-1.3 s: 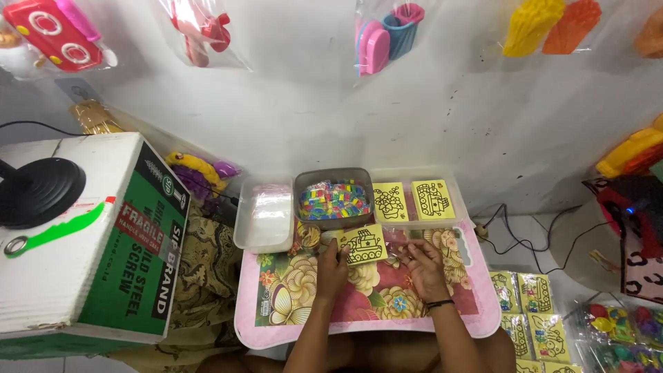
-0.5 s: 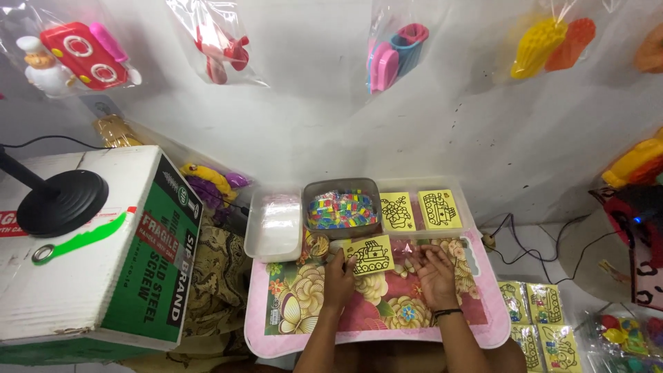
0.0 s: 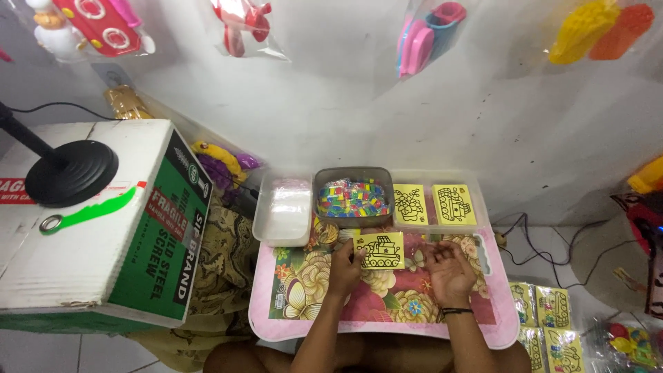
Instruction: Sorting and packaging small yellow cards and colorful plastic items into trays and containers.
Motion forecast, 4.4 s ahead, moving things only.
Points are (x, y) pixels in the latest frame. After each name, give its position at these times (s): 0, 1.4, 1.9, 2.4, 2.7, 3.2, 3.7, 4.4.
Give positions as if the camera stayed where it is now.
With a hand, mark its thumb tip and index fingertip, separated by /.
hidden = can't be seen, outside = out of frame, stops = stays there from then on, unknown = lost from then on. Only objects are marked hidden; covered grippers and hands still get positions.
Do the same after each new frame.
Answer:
thin wooden stick: hidden hidden hidden hidden (375, 225) (428, 247) (419, 250) (418, 250)
right hand: (457, 249)/(446, 243) (345, 247)/(334, 239) (337, 244)/(342, 242) (333, 239)/(335, 237) (388, 229)/(390, 229) (438, 247)/(439, 248) (425, 251)/(430, 254) (430, 248)/(430, 253)

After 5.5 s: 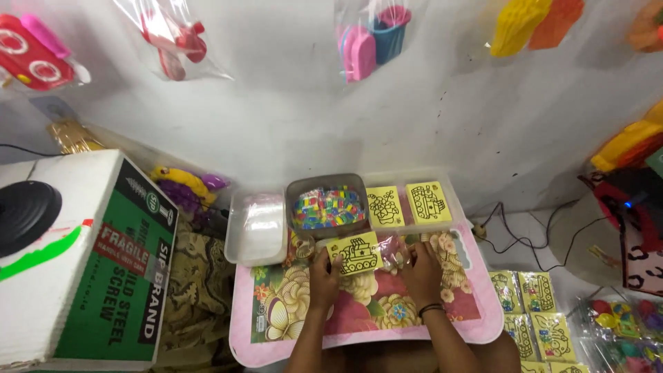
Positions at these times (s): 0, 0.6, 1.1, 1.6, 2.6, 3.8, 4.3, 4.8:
right hand: (406, 255)/(409, 257) (408, 253)/(411, 256) (409, 264)/(410, 256) (407, 267)/(411, 256) (406, 268)/(403, 243) (417, 251)/(415, 249) stops

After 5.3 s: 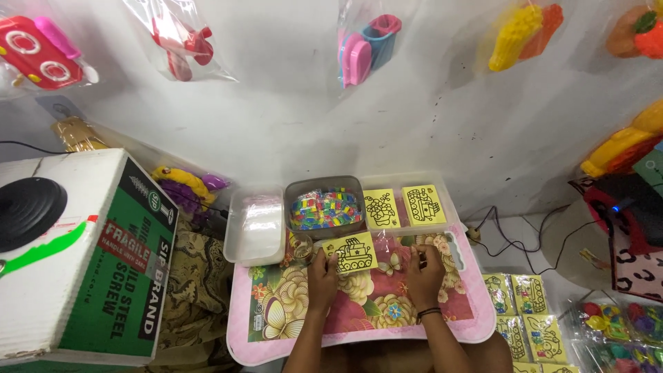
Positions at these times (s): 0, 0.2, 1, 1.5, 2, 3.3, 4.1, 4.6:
left hand: (335, 256)/(337, 262) (335, 256)/(337, 263) (335, 257)/(337, 266) (339, 258)/(343, 265) (337, 259)/(344, 261) (351, 269)/(347, 257) (346, 267)/(342, 257) (345, 268)/(342, 254)
right hand: (413, 251)/(412, 250) (410, 253)/(410, 250) (408, 254)/(402, 247) (405, 264)/(405, 259) (380, 256)/(385, 244) (374, 269)/(375, 261) (377, 265)/(375, 261) (383, 258)/(374, 261)

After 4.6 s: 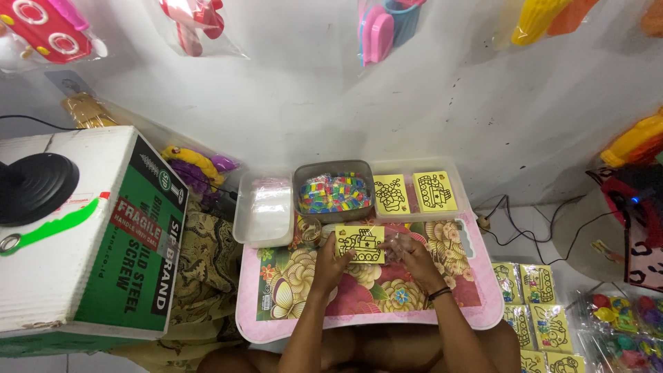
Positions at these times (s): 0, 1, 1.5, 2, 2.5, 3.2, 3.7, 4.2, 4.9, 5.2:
small multicolored plastic packet: hidden hidden hidden hidden hidden (332, 192) (399, 200) (414, 231) (395, 232) (382, 238)
right hand: (391, 242)/(381, 245) (392, 242)/(380, 239) (414, 234)/(408, 235) (335, 201)/(329, 201) (313, 206)/(329, 216) (342, 199)/(337, 193) (408, 201)/(405, 193) (423, 236)/(422, 229) (385, 241)/(386, 233) (373, 243)/(384, 225)

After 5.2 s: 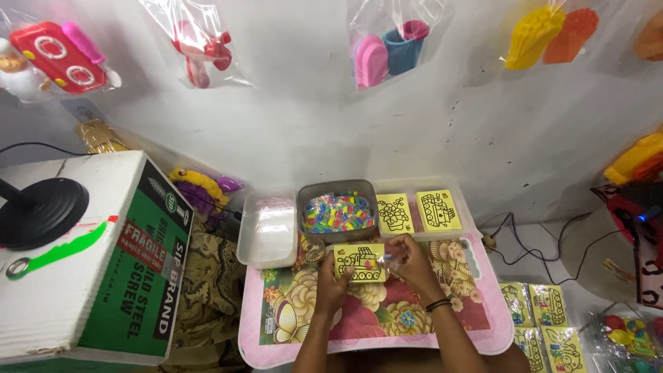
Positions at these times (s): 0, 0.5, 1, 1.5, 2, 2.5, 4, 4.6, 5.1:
yellow ship picture card in a clear plastic sleeve: (359, 263) (364, 269) (361, 268) (367, 270) (368, 270) (368, 271) (357, 258) (356, 258) (379, 258)
small multicolored plastic packet: (387, 259) (362, 261) (361, 262) (362, 261) (362, 261) (363, 261) (349, 256) (349, 255) (375, 263)
left hand: (353, 270)/(348, 255) (354, 272)/(352, 256) (352, 271)/(350, 258) (363, 269)/(344, 252) (366, 270)/(345, 252) (368, 273)/(348, 254) (350, 266)/(347, 253) (351, 265)/(346, 256) (356, 268)/(360, 268)
right hand: (379, 265)/(389, 246) (375, 264)/(374, 255) (372, 268)/(371, 262) (371, 266)/(374, 261) (373, 265)/(378, 260) (372, 266)/(378, 260) (404, 266)/(417, 245) (371, 296)/(358, 271) (393, 268)/(390, 262)

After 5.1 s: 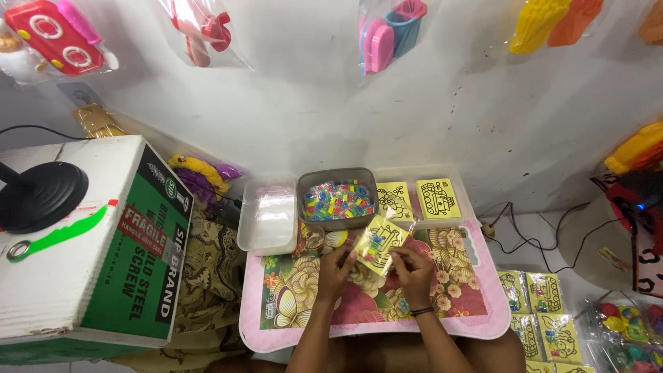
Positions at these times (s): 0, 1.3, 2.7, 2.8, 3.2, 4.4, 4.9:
yellow ship picture card in a clear plastic sleeve: (379, 245) (370, 257) (374, 264) (374, 266) (373, 273) stops
small multicolored plastic packet: (375, 250) (368, 265) (372, 271) (372, 271) (372, 278) stops
right hand: (392, 255)/(390, 249) (384, 261)/(394, 230) (389, 252)/(403, 226) (392, 253)/(405, 226) (387, 259)/(395, 228) (386, 259)/(381, 241) (385, 260)/(382, 250)

